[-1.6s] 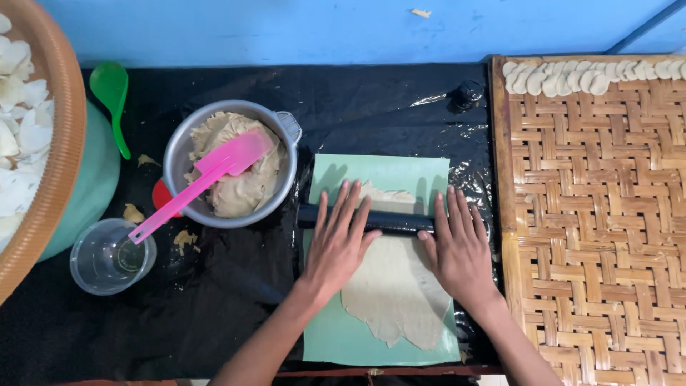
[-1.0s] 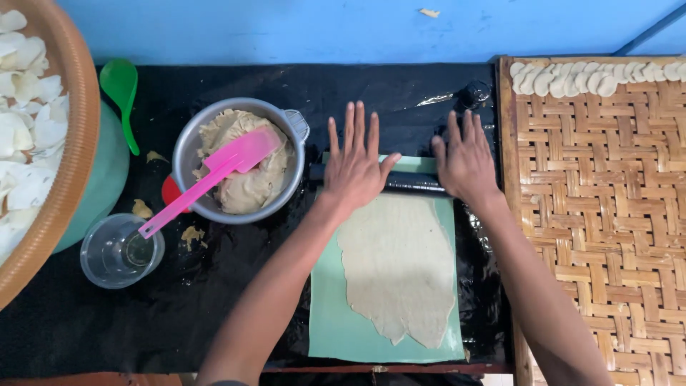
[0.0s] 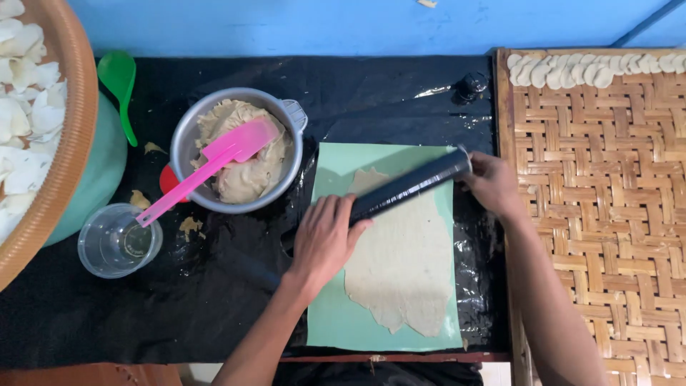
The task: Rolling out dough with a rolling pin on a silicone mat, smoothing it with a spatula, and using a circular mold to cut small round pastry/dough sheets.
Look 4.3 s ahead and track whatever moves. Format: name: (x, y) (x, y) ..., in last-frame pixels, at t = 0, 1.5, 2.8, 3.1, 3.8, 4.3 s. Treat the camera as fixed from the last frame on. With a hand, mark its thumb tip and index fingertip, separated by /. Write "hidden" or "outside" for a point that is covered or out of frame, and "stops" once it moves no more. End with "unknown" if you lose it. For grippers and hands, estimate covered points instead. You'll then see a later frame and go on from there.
black rolling pin: (381, 199) (307, 198) stops
green silicone mat: (384, 247) (384, 247) (384, 247) (384, 247) (384, 247) (432, 198)
pink spatula: (211, 167) (206, 156) (234, 185) (244, 187) (296, 215) (344, 233)
left hand: (369, 220)/(349, 195) (208, 172)/(189, 148) (239, 161)/(238, 171) (244, 166)/(246, 176) (288, 215)/(286, 216) (337, 253)/(347, 223)
right hand: (458, 172)/(454, 165) (376, 150)/(378, 128) (286, 159)/(296, 130) (286, 159)/(295, 130) (420, 170)/(427, 148) (487, 151)/(502, 133)

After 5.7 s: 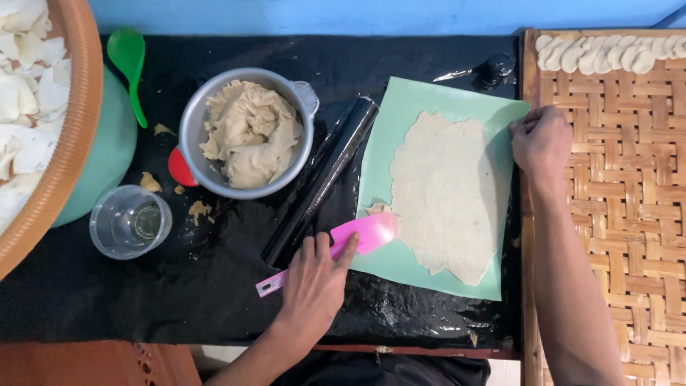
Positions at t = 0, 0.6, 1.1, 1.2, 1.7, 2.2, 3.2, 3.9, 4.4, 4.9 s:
black rolling pin: (319, 182) (319, 182) (329, 171) (340, 177) (403, 238) (403, 215) (407, 234) (406, 182) (405, 180) (408, 220)
pink spatula: (330, 251) (241, 163) (250, 157) stops
left hand: (333, 268)/(353, 231) (269, 181)/(258, 157) (306, 226)/(287, 194) (311, 237)/(290, 202) (355, 254)/(368, 222) (387, 198)/(363, 156) (365, 250)/(367, 219) (385, 153)/(361, 118) (378, 201)/(371, 169) (388, 242)/(372, 193)
right hand: (512, 128)/(529, 125) (521, 124)/(533, 110) (514, 123)/(528, 96) (513, 131)/(536, 96) (424, 244)/(431, 211) (421, 180)/(433, 144) (425, 243)/(436, 210) (422, 133)/(443, 100) (436, 151)/(446, 129) (435, 214)/(456, 174)

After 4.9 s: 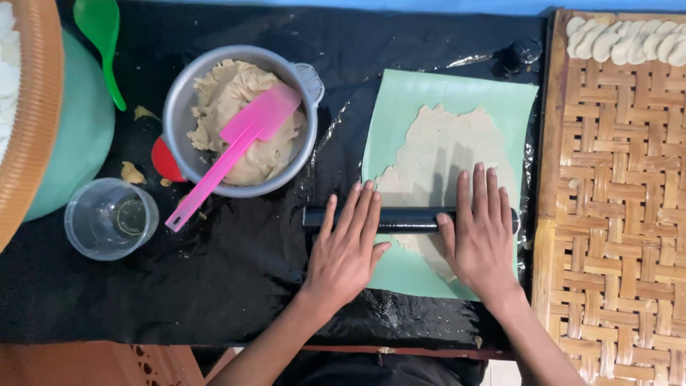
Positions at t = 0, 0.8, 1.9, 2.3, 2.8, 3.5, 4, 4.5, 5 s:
black rolling pin: (411, 220) (406, 278) (411, 238) (418, 246) (416, 198) (412, 215) (423, 169) (418, 185) (323, 172)
green silicone mat: (447, 184) (447, 184) (447, 184) (447, 184) (447, 184) (447, 184) (447, 184) (449, 205) (449, 209)
left hand: (388, 245)/(373, 193) (375, 286)/(375, 252) (387, 260)/(373, 213) (373, 260)/(376, 233) (394, 189)/(372, 144) (387, 222)/(371, 176) (402, 120)/(373, 74) (390, 189)/(379, 158) (335, 199)/(305, 174)
right hand: (441, 215)/(467, 172) (445, 305)/(460, 274) (418, 259)/(439, 217) (434, 266)/(442, 225) (427, 183)/(443, 144) (421, 211)/(439, 171) (441, 99)/(459, 59) (444, 84)/(442, 85) (444, 112)/(439, 82)

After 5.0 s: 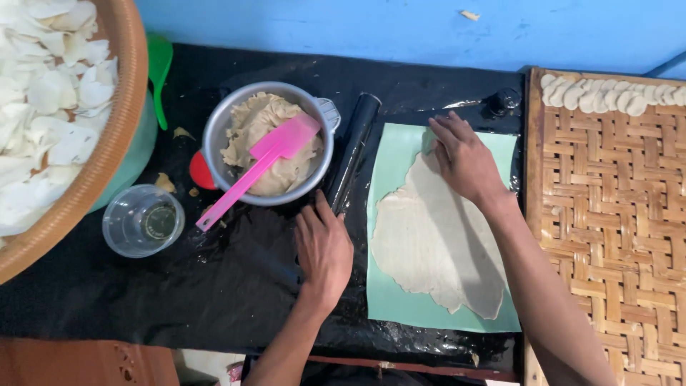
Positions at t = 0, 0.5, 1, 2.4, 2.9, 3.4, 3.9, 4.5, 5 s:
black rolling pin: (343, 177) (342, 181) (342, 181) (342, 181) (342, 181) (342, 181) (342, 181) (336, 164) (389, 218)
green silicone mat: (444, 226) (439, 239) (439, 239) (440, 235) (450, 244) (449, 248) (445, 250) (445, 257) (439, 255)
pink spatula: (262, 165) (248, 164) (227, 180) (351, 232) (346, 238) (338, 247) (338, 249) (268, 161) (268, 161)
left hand: (343, 216)/(318, 192) (258, 180)/(240, 164) (225, 175)/(221, 170) (342, 233)/(345, 240) (350, 240)/(352, 224) (331, 264)/(363, 229) (341, 263)/(365, 222) (331, 211)/(309, 189) (344, 245)/(363, 217)
right hand: (437, 145)/(433, 121) (378, 143)/(380, 119) (323, 137)/(333, 108) (429, 126)/(429, 108) (406, 153)/(390, 138) (402, 158)/(394, 145) (402, 159)/(390, 146) (402, 170)/(386, 156) (437, 231)/(442, 204)

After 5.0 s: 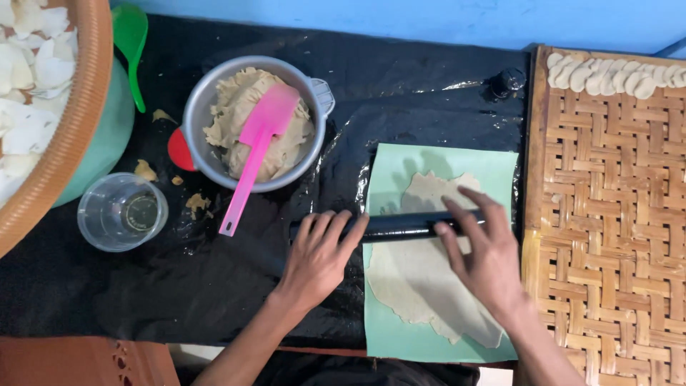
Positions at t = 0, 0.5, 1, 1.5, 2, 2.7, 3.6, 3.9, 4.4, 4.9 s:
black rolling pin: (391, 227) (403, 217) (401, 216) (408, 223) (411, 231) (409, 205) (407, 200) (408, 209) (412, 209) (420, 176)
left hand: (340, 242)/(361, 213) (385, 231)/(369, 185) (379, 238)/(371, 200) (389, 246)/(370, 200) (392, 256)/(371, 208) (401, 196)/(379, 153) (394, 178)/(372, 137) (400, 195)/(375, 143) (384, 211)/(373, 175) (401, 137)/(377, 99)
right hand: (440, 228)/(447, 200) (427, 220)/(445, 183) (423, 215)/(444, 176) (423, 243)/(446, 204) (423, 254)/(450, 215) (435, 190)/(452, 154) (427, 177)/(437, 143) (428, 191)/(446, 155) (425, 209)/(441, 169) (448, 120)/(466, 88)

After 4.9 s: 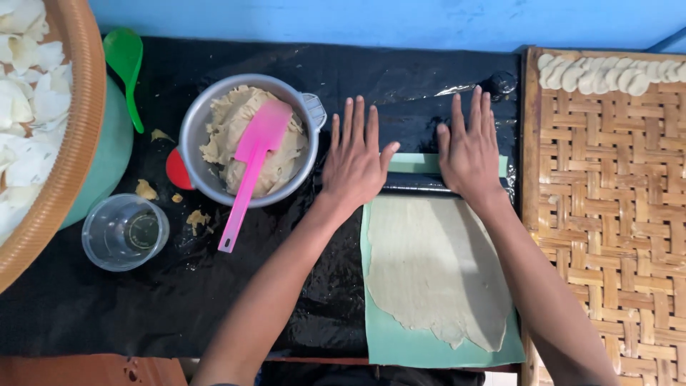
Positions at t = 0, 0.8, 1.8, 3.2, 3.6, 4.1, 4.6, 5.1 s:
black rolling pin: (414, 183) (416, 192) (410, 162) (420, 187) (424, 164) (400, 138) (350, 139) (350, 139)
black circular mold: (499, 86) (499, 86) (499, 86) (499, 86) (499, 86) (499, 86) (506, 93) (521, 145)
left hand: (396, 146)/(371, 109) (391, 196)/(376, 154) (375, 190)/(371, 160) (395, 191)/(381, 152) (405, 147)/(383, 110) (374, 182)/(353, 156) (375, 196)/(365, 162) (371, 159)/(377, 150)
right hand: (442, 127)/(459, 95) (439, 183)/(457, 145) (425, 162)/(438, 124) (444, 184)/(461, 149) (455, 123)/(476, 91) (510, 114)/(518, 106) (497, 103)/(517, 75) (513, 147)/(534, 134)

